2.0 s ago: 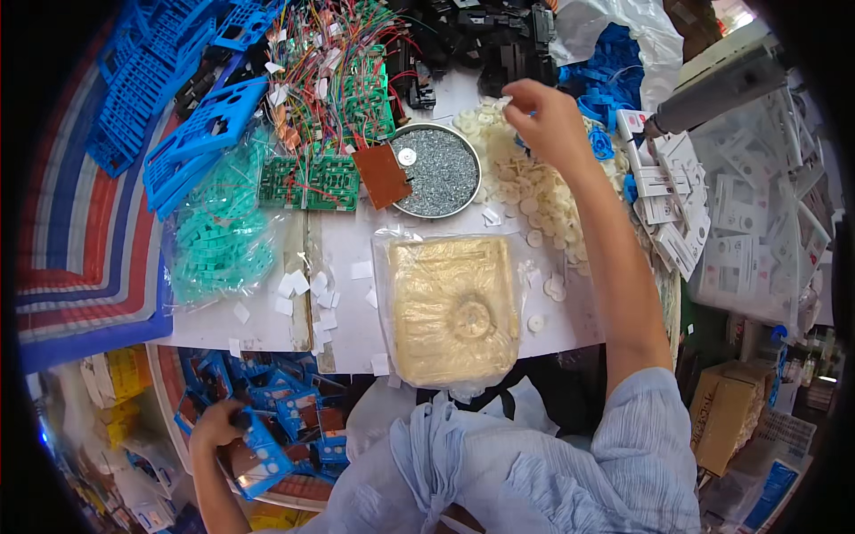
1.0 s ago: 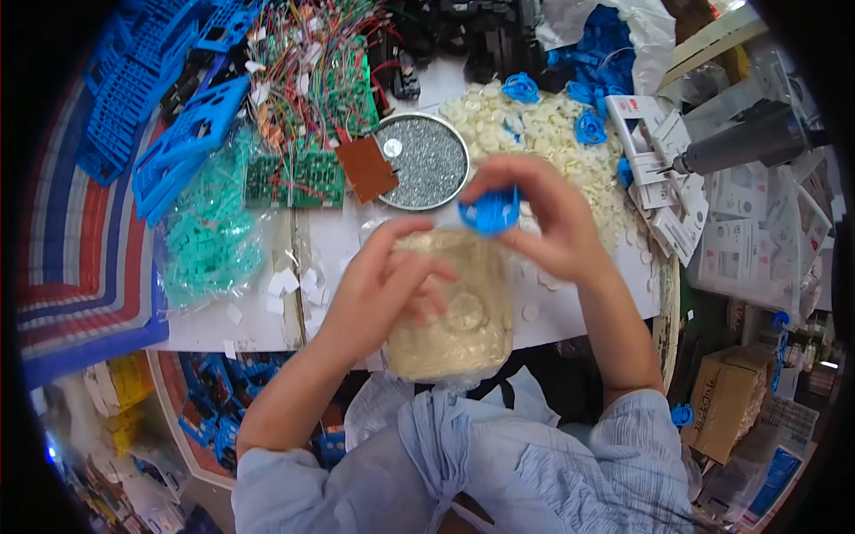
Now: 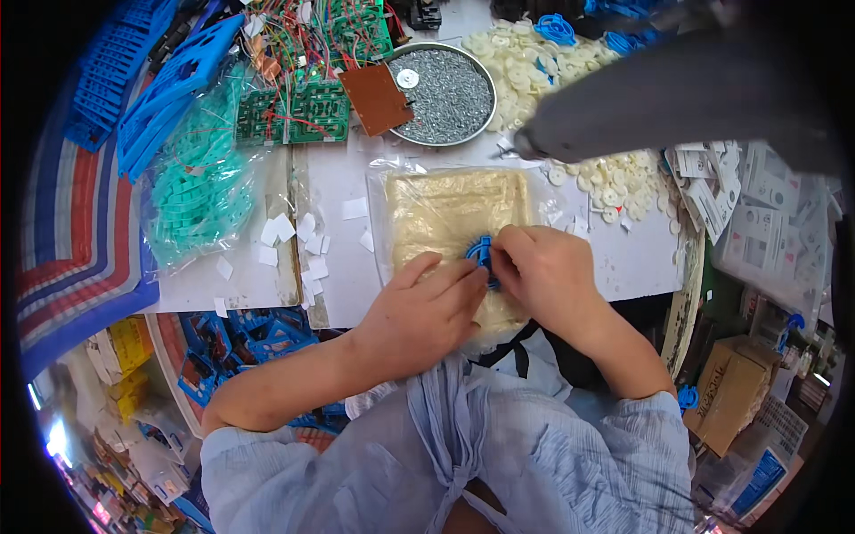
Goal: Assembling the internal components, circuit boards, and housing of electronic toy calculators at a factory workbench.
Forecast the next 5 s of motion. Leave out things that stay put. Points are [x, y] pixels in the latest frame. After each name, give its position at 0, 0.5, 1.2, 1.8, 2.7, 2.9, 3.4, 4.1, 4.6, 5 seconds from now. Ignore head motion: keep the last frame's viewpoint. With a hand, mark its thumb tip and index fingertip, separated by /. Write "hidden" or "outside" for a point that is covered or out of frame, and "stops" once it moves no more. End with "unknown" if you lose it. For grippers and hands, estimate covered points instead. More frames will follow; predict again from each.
blue plastic housing frame: [183, 77] [183, 77] [202, 65] [158, 28] [506, 248] [467, 250] [449, 242] [431, 239] [413, 254] [433, 254]
white printed faceplate: hidden hidden hidden hidden [494, 294] [445, 277] [410, 274] [410, 280] [406, 297] [412, 309]
left hand: [467, 326]/[482, 289] [473, 325]/[490, 288] [198, 62]/[188, 52] [150, 60]/[136, 60] [444, 257]/[459, 241] [410, 268]/[411, 229] [379, 255]/[380, 211] [347, 289]/[339, 223] [332, 297]/[263, 228] [412, 266]/[376, 248]
right hand: [499, 259]/[510, 255] [472, 76]/[466, 61] [595, 127]/[585, 100] [713, 157]/[742, 132] [557, 273]/[550, 258] [568, 274]/[569, 183] [494, 326]/[480, 237] [481, 320]/[470, 228] [464, 325]/[442, 236] [453, 341]/[433, 258]

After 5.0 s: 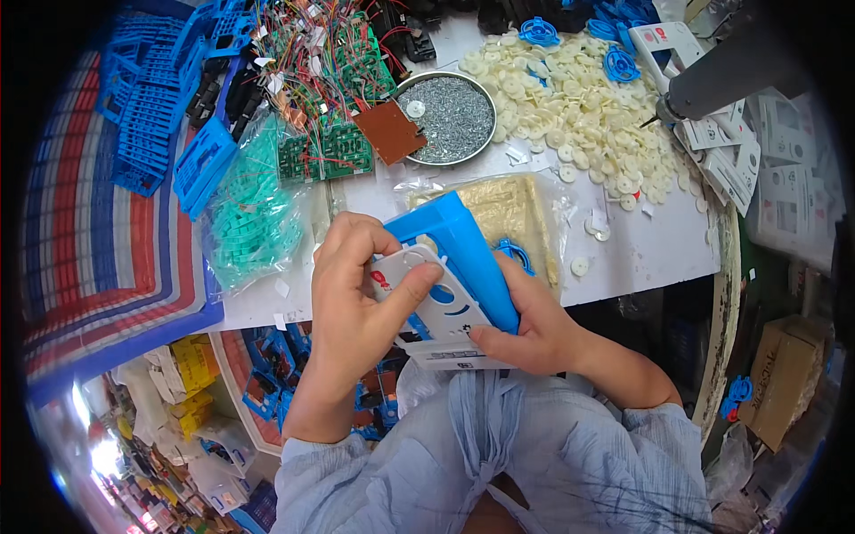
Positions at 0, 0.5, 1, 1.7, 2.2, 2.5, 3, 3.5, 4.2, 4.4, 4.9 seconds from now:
blue plastic housing frame: [457, 260] [454, 261] [456, 261] [420, 249] [412, 240] [407, 239] [419, 264] [408, 247] [437, 275] [439, 253] [433, 231]
white printed faceplate: [433, 307] [436, 307] [437, 303] [412, 270] [399, 260] [392, 263] [411, 293] [409, 281] [428, 311] [433, 282] [422, 255]
left hand: [429, 270]/[398, 257] [422, 264]/[408, 257] [429, 254]/[409, 238] [355, 285]/[353, 235] [343, 270]/[349, 236] [330, 271]/[338, 245] [330, 272]/[345, 234] [335, 282]/[336, 245] [299, 266]/[350, 271] [312, 233]/[357, 247] [328, 246]/[373, 248]
right hand: [472, 334]/[451, 263] [470, 335]/[455, 269] [466, 334]/[454, 262] [466, 280]/[445, 226] [470, 349]/[445, 256] [463, 342]/[441, 261] [484, 359]/[465, 283] [475, 258]/[452, 222] [491, 329]/[479, 274] [499, 275]/[479, 245] [493, 259]/[471, 222]

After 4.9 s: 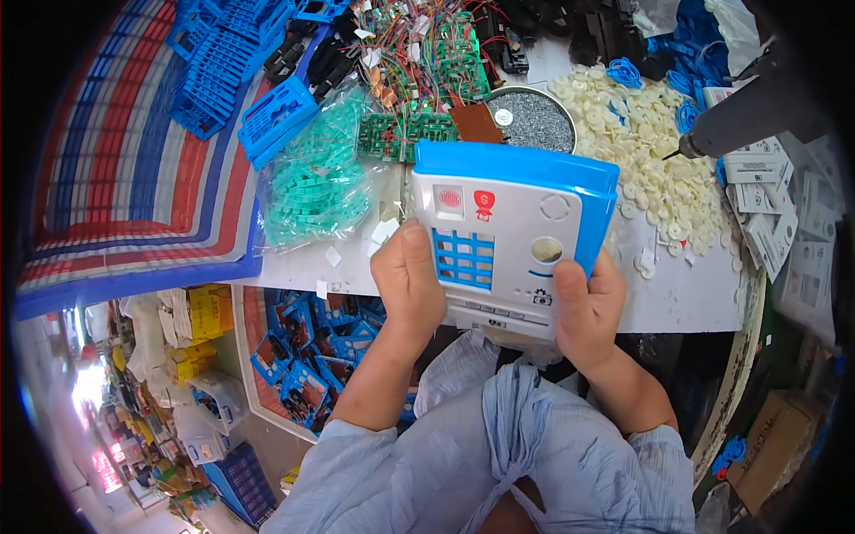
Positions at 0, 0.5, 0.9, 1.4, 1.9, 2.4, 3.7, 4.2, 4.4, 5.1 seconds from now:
blue plastic housing frame: [512, 234] [522, 217] [502, 218] [513, 239] [521, 239] [496, 246] [468, 305] [539, 280] [542, 273] [539, 268]
white printed faceplate: [497, 254] [512, 235] [492, 235] [506, 266] [512, 264] [499, 273] hidden [542, 229] stops
left hand: [408, 225]/[444, 237] [414, 228]/[455, 247] [412, 243]/[451, 245] [432, 293]/[452, 269] [430, 266]/[447, 248] [435, 236]/[431, 207] [319, 178]/[418, 169] [488, 265]/[495, 224] [499, 273]/[479, 215] [519, 322]/[548, 281]
right hand: [566, 270]/[546, 233] [558, 274]/[549, 227] [565, 240]/[552, 207] [585, 223]/[570, 194] [597, 226]/[575, 201] [564, 259]/[551, 231] [587, 315]/[582, 278] [584, 303]/[620, 217] [586, 286]/[601, 218] [573, 283]/[579, 241]

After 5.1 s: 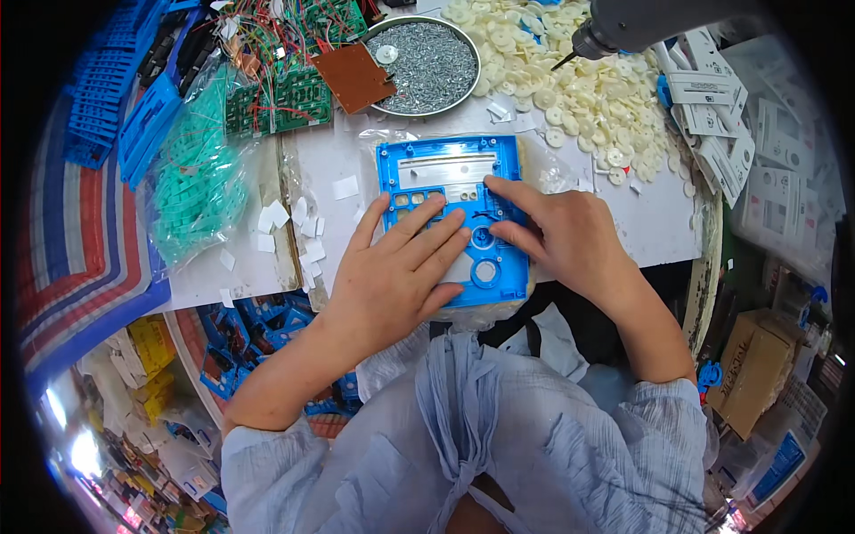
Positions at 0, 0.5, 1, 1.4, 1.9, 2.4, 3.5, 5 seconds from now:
small white plastic disc: hidden [555, 135] [480, 234] [479, 236] hidden hidden [482, 238] [482, 238]
grey electric screwdriver: [655, 19] [655, 19] [655, 19] [655, 19] [655, 19] [734, 58] [712, 278] [629, 319]
left hand: [442, 288]/[465, 235] [441, 281]/[464, 235] [447, 289]/[467, 253] [449, 287]/[477, 252] [449, 286]/[476, 253] [458, 274]/[481, 246] [491, 279]/[489, 271] [471, 283]/[469, 264]
right hand: [497, 232]/[496, 182] [558, 133]/[562, 128] [489, 232]/[506, 233] [495, 228]/[509, 225] [493, 229]/[503, 219] unknown

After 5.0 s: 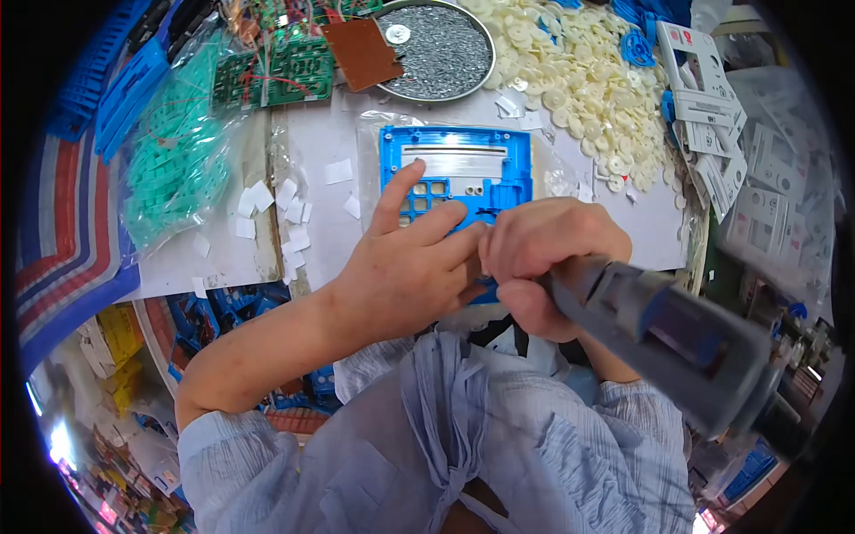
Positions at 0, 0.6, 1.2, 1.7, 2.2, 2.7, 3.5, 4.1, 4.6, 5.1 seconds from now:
grey electric screwdriver: [655, 334] [781, 199] [760, 142] [745, 135] [744, 74] stops
clear bag of green keypads: [182, 150] [182, 150] [182, 150] [184, 138] [192, 152] [162, 119] [177, 131] [168, 136] stops
green rubber keypad: hidden hidden hidden hidden hidden hidden hidden [357, 170] [468, 278] [421, 218]
pair of green circuit boards: [272, 75] [272, 75] [272, 75] [272, 75] [272, 75] [256, 31] [268, 51] [269, 60] stops
left hand: [470, 283]/[470, 262] [332, 123]/[312, 114] [207, 97]/[201, 96] [163, 174]/[158, 154] [131, 209]/[137, 213] [70, 144]/[82, 134] [141, 133]/[136, 131] [275, 183]/[311, 169] [419, 253]/[431, 216] [366, 244]/[371, 227]
right hand: [497, 282]/[524, 259] [775, 182]/[764, 102] [730, 112]/[731, 76] [710, 105]/[713, 68] [455, 144]/[410, 40] [293, 30]/[274, 7] [303, 67]/[266, 37] [446, 94]/[397, 161] [505, 267]/[495, 236] [421, 205]/[424, 186]

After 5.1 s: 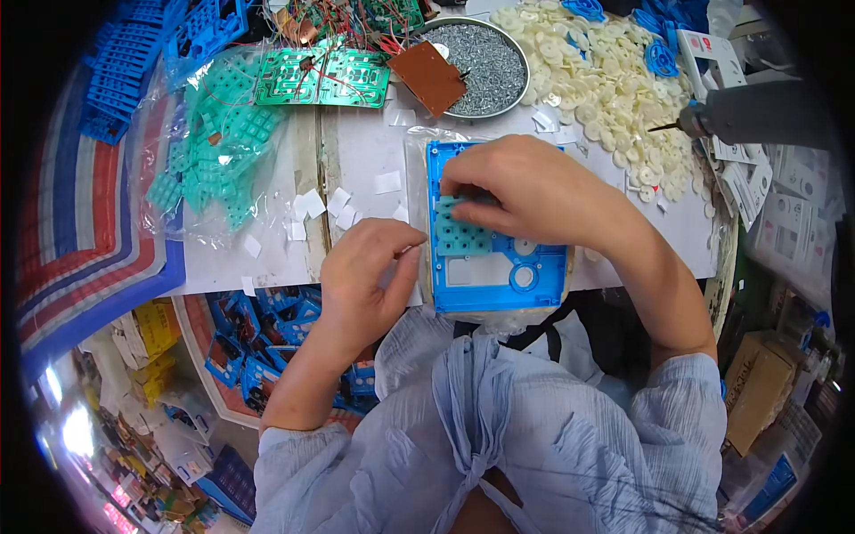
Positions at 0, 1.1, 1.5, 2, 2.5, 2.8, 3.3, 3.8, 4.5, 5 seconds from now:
brown-backed circuit board with wires: [427, 77] [427, 77] [429, 67] [386, 33] [390, 36] [310, 139] [317, 195] [331, 198] [362, 225] [475, 337]
left hand: [411, 250]/[417, 234] [433, 296]/[455, 233] [402, 57]/[399, 85] [363, 46]/[361, 73] [346, 131]/[369, 121] [261, 162]/[263, 113] [276, 213]/[297, 164] [290, 211]/[309, 165] [314, 227]/[336, 176] [450, 343]/[477, 329]
right hand: [462, 214]/[465, 197] [497, 305]/[476, 228] [512, 282]/[504, 228] [472, 100]/[473, 91] [413, 49]/[389, 27] [380, 198]/[373, 200] [361, 152]/[348, 178] [438, 144]/[420, 148] [422, 188]/[407, 187] [767, 404]/[686, 359]

